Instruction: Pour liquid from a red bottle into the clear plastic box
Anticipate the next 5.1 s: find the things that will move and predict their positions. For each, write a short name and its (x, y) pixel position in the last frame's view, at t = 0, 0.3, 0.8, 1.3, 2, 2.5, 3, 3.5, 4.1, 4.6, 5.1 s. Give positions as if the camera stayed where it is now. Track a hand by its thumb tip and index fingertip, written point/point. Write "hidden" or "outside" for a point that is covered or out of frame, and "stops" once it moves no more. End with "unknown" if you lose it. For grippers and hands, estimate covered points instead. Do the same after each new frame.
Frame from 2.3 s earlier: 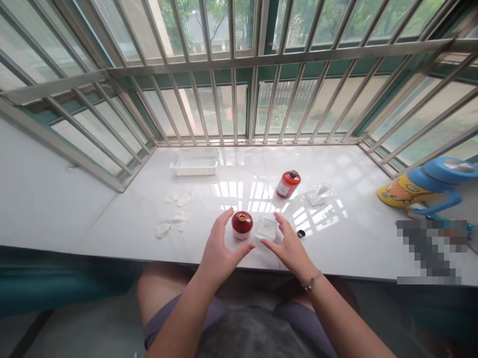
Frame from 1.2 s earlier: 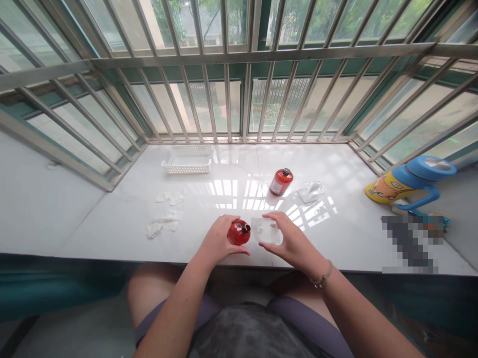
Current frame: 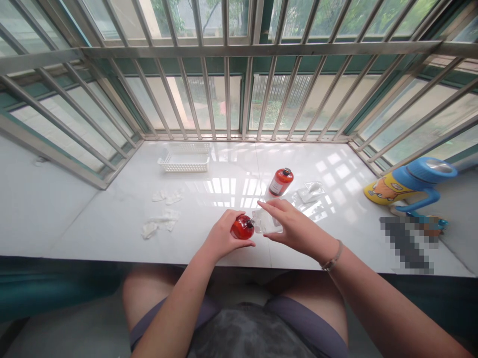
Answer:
right hand: (267, 233)/(257, 202) (267, 232)/(255, 202) (267, 232)/(254, 202) (268, 231)/(253, 202) (269, 230)/(253, 201) (272, 228)/(253, 202) (273, 226)/(251, 201) (273, 227)/(249, 201) (273, 225)/(250, 201) (274, 222)/(250, 200) (273, 220)/(250, 200)

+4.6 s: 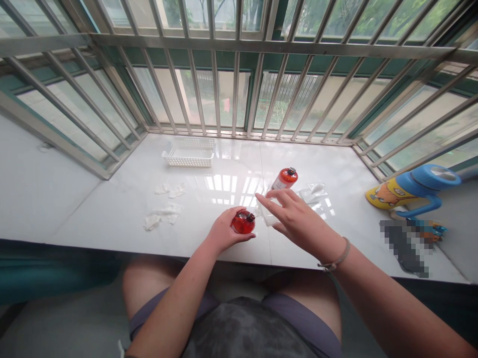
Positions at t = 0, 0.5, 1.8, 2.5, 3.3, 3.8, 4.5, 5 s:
clear plastic box: (269, 214) (269, 214) (266, 213) (266, 212) (264, 212) (260, 209) stops
right hand: (278, 220)/(256, 196) (278, 217)/(257, 196) (276, 211)/(252, 199) (274, 209)/(249, 199) (271, 208)/(246, 200) (267, 213)/(248, 199) (267, 221)/(251, 203) (267, 219)/(248, 202)

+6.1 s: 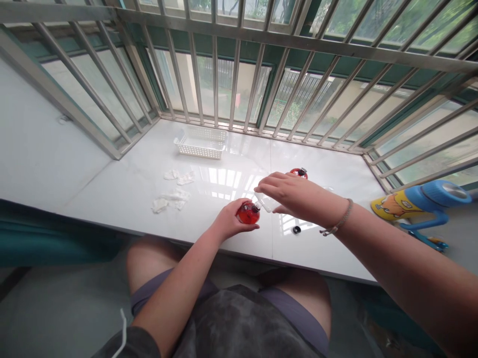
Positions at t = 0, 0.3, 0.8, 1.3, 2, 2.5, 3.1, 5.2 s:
red bottle: (248, 213) (248, 212) (247, 213) (247, 213) (247, 213) (246, 213) (238, 207) (236, 209)
clear plastic box: (268, 202) (268, 202) (268, 202) (268, 203) (267, 203) (265, 206) (268, 218) (267, 221)
left hand: (259, 228)/(252, 203) (259, 228)/(252, 203) (259, 228)/(252, 203) (258, 228)/(252, 203) (258, 228)/(252, 203) (257, 228)/(250, 203) (249, 219)/(235, 193) unknown
right hand: (274, 210)/(256, 196) (274, 210)/(257, 196) (275, 209)/(256, 196) (273, 198)/(256, 195) (272, 196)/(256, 195) (270, 208)/(253, 197) (267, 226)/(275, 206) (290, 237)/(293, 234)

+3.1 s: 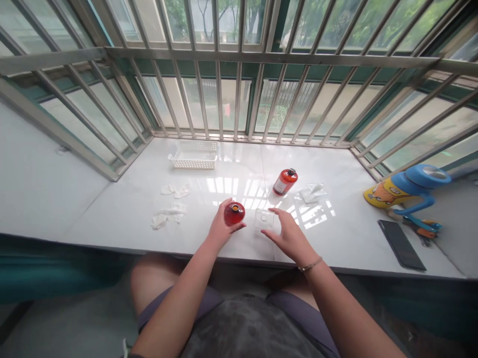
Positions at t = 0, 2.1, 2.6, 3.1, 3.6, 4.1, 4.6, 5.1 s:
clear plastic box: (265, 221) (265, 223) (265, 223) (265, 223) (265, 223) (265, 232) stops
black bottle cap: hidden (293, 236) (301, 231) (298, 231) (285, 229) (271, 227) stops
right hand: (265, 228)/(269, 209) (289, 237)/(292, 234) (297, 232)/(301, 225) (296, 234)/(296, 226) (285, 234)/(289, 226) (273, 231)/(269, 223) (282, 233)/(287, 229) (273, 234)/(272, 224)

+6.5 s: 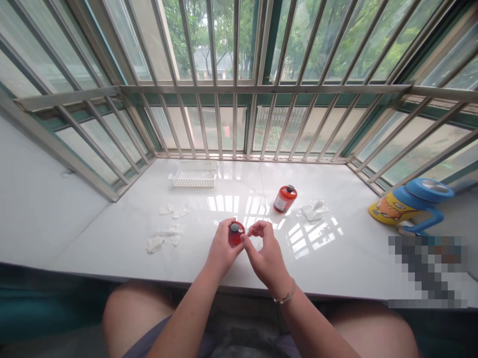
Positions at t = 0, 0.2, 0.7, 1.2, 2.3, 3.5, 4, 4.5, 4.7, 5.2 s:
red bottle: (236, 236) (236, 235) (236, 234) (242, 232) (270, 223) (306, 222) stops
clear plastic box: hidden hidden hidden (270, 255) (270, 255) (270, 255) (273, 258) (277, 261) (269, 257) (272, 264)
black bottle cap: (235, 228) (234, 228) (233, 229) (240, 226) (273, 214) (308, 212) stops
white spray pump with tube: hidden hidden hidden hidden hidden (206, 230) (260, 246) (263, 251) stops
left hand: (244, 239)/(235, 221) (243, 239)/(236, 222) (239, 237)/(237, 222) (250, 236)/(239, 219) (179, 241)/(189, 231) (201, 233)/(207, 228) (250, 246)/(260, 243) (272, 260)/(287, 244) (268, 270)/(256, 228) (265, 266)/(262, 243)
right hand: (245, 236)/(251, 229) (240, 241)/(245, 225) (238, 233)/(239, 224) (260, 259)/(267, 234) (265, 227)/(274, 209) (269, 267)/(279, 241) (259, 264)/(270, 241) (261, 263)/(268, 241) (258, 264)/(266, 240) (273, 279)/(273, 243)

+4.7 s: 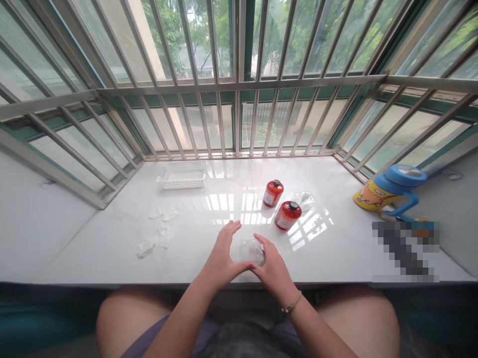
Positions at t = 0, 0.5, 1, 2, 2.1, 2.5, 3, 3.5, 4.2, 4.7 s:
clear plastic box: (252, 252) (252, 258) (251, 257) (248, 253) (248, 254) (267, 259) (328, 229) (315, 234) (315, 234) hidden
red bottle: (273, 193) (273, 193) (273, 193) (273, 193) (273, 193) (273, 193) (273, 193) (270, 194) (234, 220) (219, 232)
white spray pump with tube: (252, 248) (249, 247) (249, 246) (249, 247) (248, 247) (273, 251) (332, 223) hidden hidden hidden
left hand: (255, 264)/(242, 225) (253, 261)/(250, 239) (253, 262)/(247, 238) (250, 259)/(245, 241) (252, 259)/(245, 242) (270, 281)/(257, 238) (245, 277)/(246, 292) (226, 309)/(225, 324) (233, 313)/(233, 323) (231, 315)/(231, 324)
right hand: (247, 260)/(254, 236) (261, 273)/(260, 238) (262, 265)/(266, 240) (250, 250)/(257, 240) (250, 249)/(259, 243) (275, 254)/(282, 248) (327, 221)/(341, 210) (266, 190)/(270, 177) (236, 226)/(224, 214) (238, 190)/(236, 180)

